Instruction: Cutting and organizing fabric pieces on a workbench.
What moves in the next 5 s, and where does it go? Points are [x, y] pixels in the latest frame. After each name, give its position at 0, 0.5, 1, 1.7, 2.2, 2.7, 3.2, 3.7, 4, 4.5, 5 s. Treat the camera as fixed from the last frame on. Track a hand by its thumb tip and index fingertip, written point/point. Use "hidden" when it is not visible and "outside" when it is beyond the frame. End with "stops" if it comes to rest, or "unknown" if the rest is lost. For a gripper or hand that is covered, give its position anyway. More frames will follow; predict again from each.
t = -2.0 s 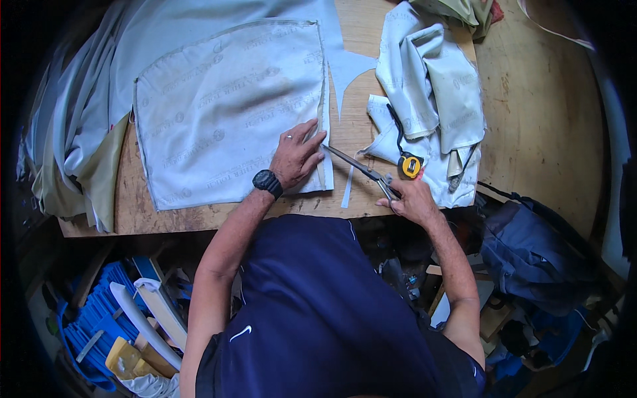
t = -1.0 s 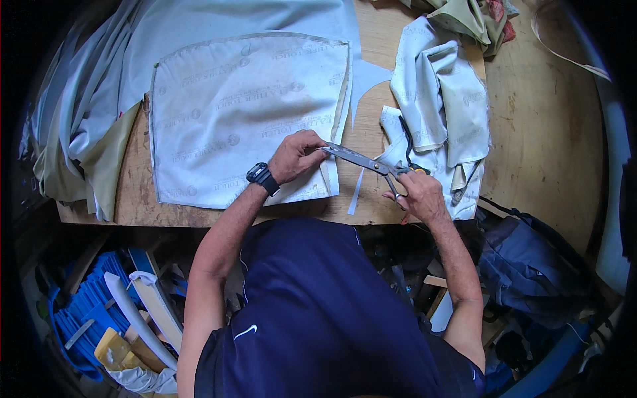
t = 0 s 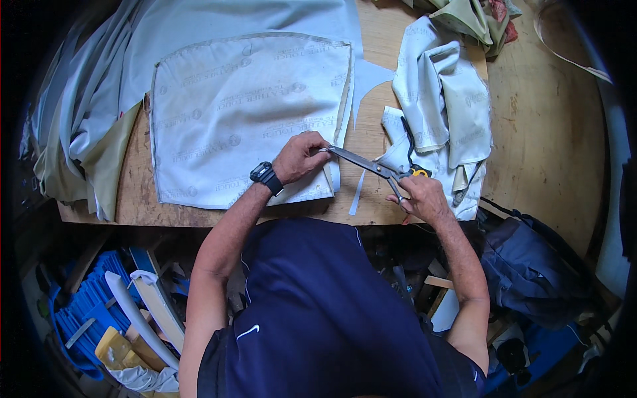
large metal scissors: [378, 169] [393, 172] [377, 155] [388, 171] [395, 183] stops
worn printed fabric panel: [251, 119] [247, 120] [137, 104] [90, 159] stops
beige cut fabric piece with white backing: hidden hidden [262, 144] [253, 127] [236, 142] [231, 183] [253, 163] [255, 166] [260, 165] [258, 164] [252, 165]
left hand: [327, 156]/[326, 152] [321, 166]/[333, 150] [52, 185]/[44, 177] [271, 206]/[275, 195] [273, 199]/[273, 194] [165, 226]/[171, 223] [180, 167]/[182, 166] [185, 160]/[186, 166] [188, 158]/[188, 163] [183, 159]/[182, 166] [179, 163]/[178, 165]
right hand: [391, 200]/[407, 188] [396, 210]/[411, 201] [375, 155]/[378, 150] [360, 95]/[369, 88] [391, 121]/[386, 118] [272, 152]/[279, 146] [322, 136]/[332, 131] [344, 136]/[352, 146] [349, 136]/[357, 148] [346, 136]/[350, 138] [345, 135]/[349, 137]

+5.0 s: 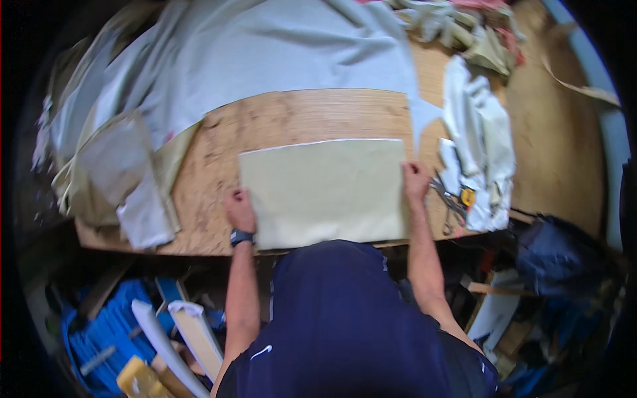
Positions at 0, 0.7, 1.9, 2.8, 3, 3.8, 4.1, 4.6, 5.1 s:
large metal scissors: [447, 201] [447, 201] [442, 199] [424, 245] [414, 246] [407, 227] [407, 221] [406, 214] [406, 213]
left hand: [244, 189]/[240, 192] [250, 185]/[249, 189] [389, 220]/[390, 191] [385, 196]/[386, 171] stops
right hand: [405, 164]/[407, 165] [412, 166]/[414, 168] [444, 232]/[454, 219] [414, 272]/[429, 270] [406, 274]/[418, 268] [396, 249]/[411, 245] [397, 245]/[409, 243] [396, 237]/[408, 237] [395, 236]/[408, 237]

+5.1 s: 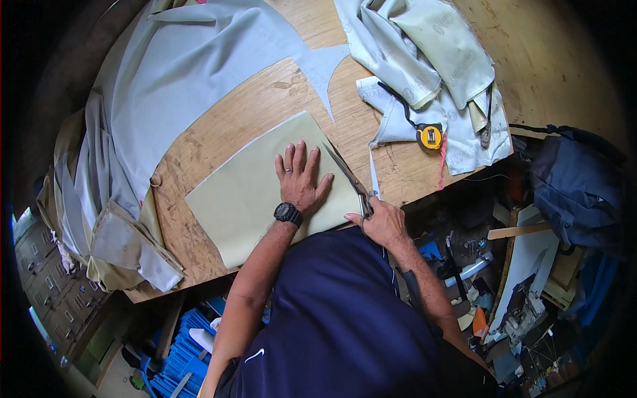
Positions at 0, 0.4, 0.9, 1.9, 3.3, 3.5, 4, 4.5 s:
large metal scissors: [356, 184] [357, 183] [352, 174] [343, 159] [354, 157] [353, 157] [344, 160] [354, 139]
right hand: [349, 216]/[373, 208] [351, 214]/[373, 207] [345, 204]/[369, 197] [335, 187]/[360, 180] [362, 187]/[381, 175] [361, 186]/[380, 174] [354, 187]/[372, 171] [361, 167]/[384, 155]

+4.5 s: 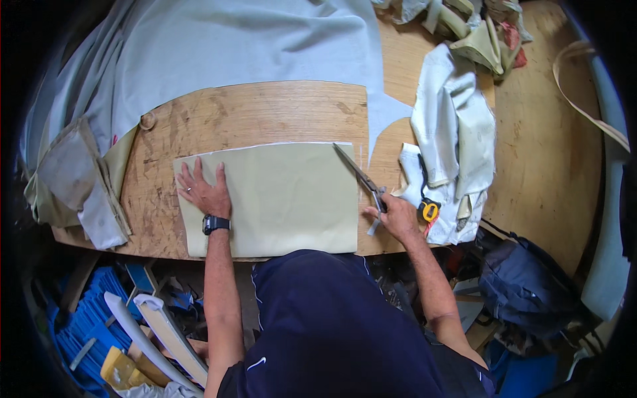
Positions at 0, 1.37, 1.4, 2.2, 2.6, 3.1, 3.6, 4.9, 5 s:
large metal scissors: [368, 184] [238, 115] [238, 115] [238, 118] [258, 135] [288, 202] [293, 203] [319, 197] [324, 198]
beige cut fabric piece with white backing: [271, 199] [268, 192] [268, 192] [270, 193] [274, 200] [277, 209] [282, 208] [266, 196] [266, 196]
right hand: [365, 211]/[386, 209] [272, 105]/[259, 87] [272, 105]/[259, 87] [271, 106]/[260, 91] [292, 142]/[288, 118] [304, 236]/[321, 213] [310, 232]/[326, 214] [324, 226]/[343, 217] [325, 225]/[344, 216]

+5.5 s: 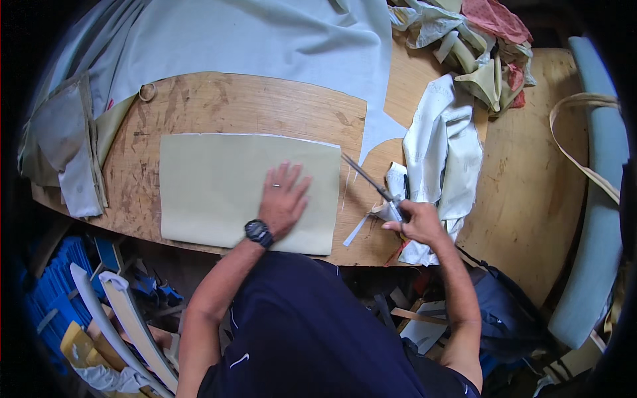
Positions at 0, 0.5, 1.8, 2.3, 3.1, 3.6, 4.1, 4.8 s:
large metal scissors: [383, 193] [381, 171] [365, 161] [354, 161] [340, 158] [333, 156] [326, 151] [312, 149]
left hand: [304, 199]/[308, 178] [325, 196]/[321, 168] unknown
right hand: [385, 229]/[406, 216] [402, 199]/[419, 183] [382, 183]/[396, 168] [371, 182]/[387, 166] [357, 179]/[375, 163] [349, 177]/[365, 160] [341, 174]/[360, 156] [326, 171]/[345, 151]

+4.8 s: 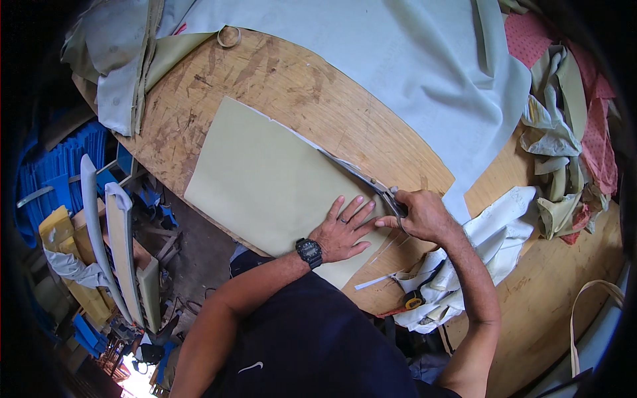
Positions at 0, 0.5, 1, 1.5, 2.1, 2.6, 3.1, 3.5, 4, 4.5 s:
large metal scissors: [376, 187] [365, 180] [357, 174] [346, 167] [345, 160] [411, 247] [383, 280] stops
beige cut fabric piece with white backing: [285, 190] [285, 190] [285, 190] [285, 190] [285, 190] [299, 176] [302, 167] [314, 173] [335, 225] [273, 172]
left hand: [366, 244]/[377, 220] [367, 244]/[375, 220] [368, 244]/[372, 222] [369, 243]/[373, 221] [367, 241]/[376, 215] [359, 213]/[376, 198] [334, 148]/[347, 130] [328, 145]/[335, 121] [260, 254]/[269, 228] [194, 150]/[204, 130]
right hand: [380, 226]/[408, 213] [370, 220]/[398, 205] [362, 213]/[390, 201] [352, 202]/[379, 192] [348, 186]/[369, 174] [383, 260]/[396, 266] [349, 274]/[363, 273] [339, 246]/[337, 245] [357, 252]/[369, 232] [301, 259]/[309, 249]

